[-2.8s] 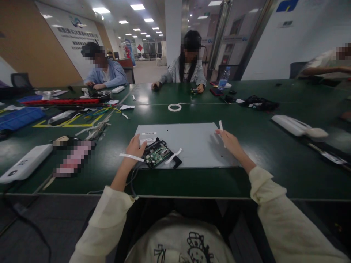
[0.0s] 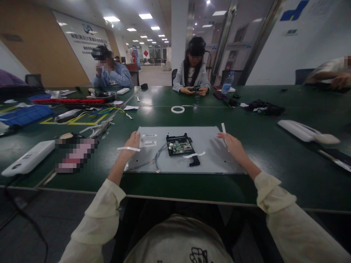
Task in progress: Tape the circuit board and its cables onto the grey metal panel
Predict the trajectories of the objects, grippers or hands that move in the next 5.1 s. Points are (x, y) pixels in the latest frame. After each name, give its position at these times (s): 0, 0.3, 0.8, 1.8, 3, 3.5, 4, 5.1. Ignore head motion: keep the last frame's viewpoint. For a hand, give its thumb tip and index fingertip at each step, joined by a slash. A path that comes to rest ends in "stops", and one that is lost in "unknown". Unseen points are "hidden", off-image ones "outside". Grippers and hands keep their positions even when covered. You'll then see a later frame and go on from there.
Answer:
short white tape strip: (224, 129) (222, 130) (220, 130) (217, 130) (192, 127) (190, 131) stops
long white tape strip: (129, 148) (144, 156) (158, 153) (148, 149) (162, 157) (141, 165) (141, 146) (154, 152)
thin grey cables: (157, 156) (157, 156) (157, 161) (164, 150) (172, 157) (158, 138) (159, 138) (155, 134)
left hand: (140, 134)/(140, 131) (164, 153)/(163, 139) (175, 154)/(179, 142) (166, 141)/(165, 130) (174, 143)/(168, 144) (154, 153)/(151, 147) (151, 144)/(153, 137) (170, 143)/(169, 141)
right hand: (225, 134)/(218, 135) (223, 135)/(217, 136) (222, 136)/(216, 136) (219, 135)/(214, 133) (194, 134)/(192, 138) (192, 136)/(190, 139) stops

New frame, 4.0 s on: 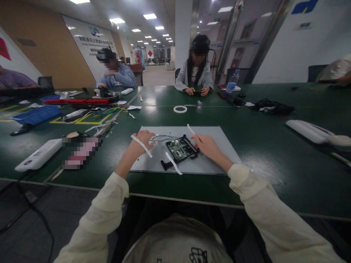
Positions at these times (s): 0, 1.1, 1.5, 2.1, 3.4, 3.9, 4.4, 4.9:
short white tape strip: (191, 130) (191, 130) (190, 130) (191, 131) (181, 138) (183, 139) (182, 138) (187, 133)
long white tape strip: (142, 145) (155, 151) (156, 152) (156, 151) (163, 140) stops
thin grey cables: (160, 137) (156, 133) (159, 134) (160, 134) (172, 125) (181, 129) (181, 129) (184, 129)
left hand: (152, 144)/(154, 136) (171, 143)/(170, 141) (170, 142)/(170, 143) (169, 143)/(174, 141) (175, 138)/(177, 133) (174, 140)/(182, 135) (174, 139)/(183, 136) (175, 140)/(185, 133)
right hand: (194, 136)/(191, 141) (194, 136)/(191, 140) (194, 137)/(192, 141) (194, 137)/(192, 141) (187, 144)/(187, 146) (187, 144)/(187, 146) (187, 143)/(186, 147) (189, 139)/(185, 141)

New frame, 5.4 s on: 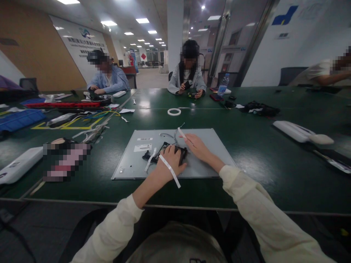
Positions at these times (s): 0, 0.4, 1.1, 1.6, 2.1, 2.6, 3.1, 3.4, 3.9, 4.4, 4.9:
short white tape strip: (182, 134) (178, 136) (199, 125) (207, 124) (197, 129) (200, 128) (204, 125) stops
long white tape strip: (171, 170) (163, 167) (165, 166) (166, 165) (167, 166) (167, 166) (165, 166) (165, 166) (165, 167) (165, 166) (160, 162)
thin grey cables: (175, 136) (189, 134) (194, 143) (198, 143) (194, 143) (193, 144) (195, 143) stops
left hand: (185, 164)/(181, 154) (174, 166)/(183, 156) (175, 165)/(186, 158) (178, 165)/(187, 158) (178, 165)/(189, 159) (178, 165)/(190, 157) (179, 165)/(191, 150) (179, 165)/(190, 150) (179, 165)/(189, 149) (179, 165)/(190, 150) (177, 155)/(184, 144)
right hand: (185, 139)/(179, 138) (183, 141)/(179, 142) (200, 132)/(200, 138) (208, 131)/(209, 135) (199, 134)/(197, 137) (201, 133)/(199, 137) (206, 131)/(204, 134) (206, 131)/(204, 132) (206, 131)/(204, 132) (206, 132)/(205, 136) (207, 131)/(206, 134)

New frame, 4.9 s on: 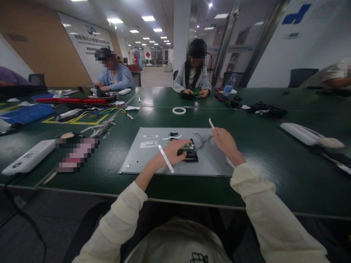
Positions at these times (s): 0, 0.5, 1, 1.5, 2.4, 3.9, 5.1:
short white tape strip: (212, 124) (186, 130) (187, 133) (187, 133) (178, 128) (181, 128) (179, 125)
long white tape strip: (166, 159) (156, 152) (160, 160) (159, 160) (157, 155) stops
thin grey cables: (203, 140) (212, 138) stops
left hand: (183, 153)/(190, 142) (162, 142)/(167, 135) (178, 152)/(182, 147) (174, 153)/(181, 150) (173, 143)/(172, 136) (173, 149)/(171, 137) (174, 149)/(170, 136)
right hand: (213, 130)/(212, 133) (191, 136)/(187, 132) (191, 139)/(188, 140) (190, 141)/(187, 141) (181, 132)/(179, 140) (182, 133)/(179, 139) (180, 130)/(178, 136)

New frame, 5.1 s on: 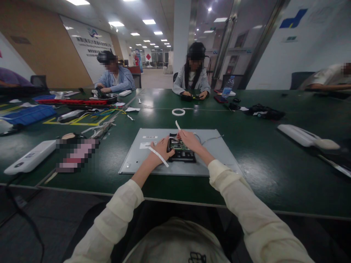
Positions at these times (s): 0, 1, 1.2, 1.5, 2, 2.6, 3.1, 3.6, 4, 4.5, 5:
short white tape strip: (178, 126) (181, 128) (181, 128) (180, 127) (179, 131) (178, 135) (174, 137) (171, 133) (170, 134) (170, 137) (171, 141)
long white tape strip: (159, 156) (157, 155) (156, 154) (156, 153) (156, 136) (154, 141) (152, 141) (148, 139) (149, 139) (152, 142) (152, 143)
left hand: (173, 150)/(170, 137) (172, 147)/(171, 141) (171, 145)/(168, 139) (170, 141)/(166, 135) (178, 126)/(179, 128) (175, 133)/(175, 131) (168, 132)/(167, 133) (166, 126)/(166, 127) (170, 128)/(170, 129) (169, 129)/(167, 132) (171, 135)/(168, 139)
right hand: (180, 131)/(177, 137) (183, 133)/(180, 137) (183, 134)/(180, 138) (183, 133)/(179, 136) (181, 134)/(179, 135) (182, 139)/(181, 139) (180, 142)/(176, 142) (176, 140)/(176, 142) (173, 142)/(174, 144) (175, 146)/(171, 136) (180, 152)/(172, 149)

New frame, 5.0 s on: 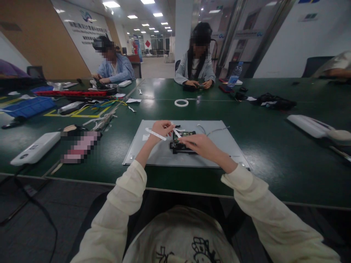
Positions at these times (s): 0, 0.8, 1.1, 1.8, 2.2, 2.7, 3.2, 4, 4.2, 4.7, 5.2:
short white tape strip: (176, 132) (175, 144) (175, 146) (176, 146) (176, 148) (176, 151) (178, 155) stops
long white tape strip: (156, 134) (156, 139) (156, 140) (153, 138) (154, 140) (155, 140) (155, 141) (154, 140) (157, 141) (187, 137) (188, 136)
left hand: (176, 126)/(172, 130) (175, 135)/(172, 139) (174, 138)/(172, 140) (171, 138)/(170, 140) (171, 141)/(170, 142) (170, 141)/(171, 140) (167, 139)/(170, 137) (161, 127)/(162, 126) (161, 128)/(163, 126) (179, 131)/(181, 136) (183, 138)/(183, 144)
right hand: (185, 144)/(177, 141) (183, 157)/(178, 156) (183, 158)/(178, 157) (183, 160)/(178, 158) (183, 161)/(177, 159) (187, 179)/(179, 162) (193, 169)/(186, 165) (165, 145)/(165, 146) (170, 144)/(172, 146) (195, 138)/(196, 141) (197, 134)/(195, 134)

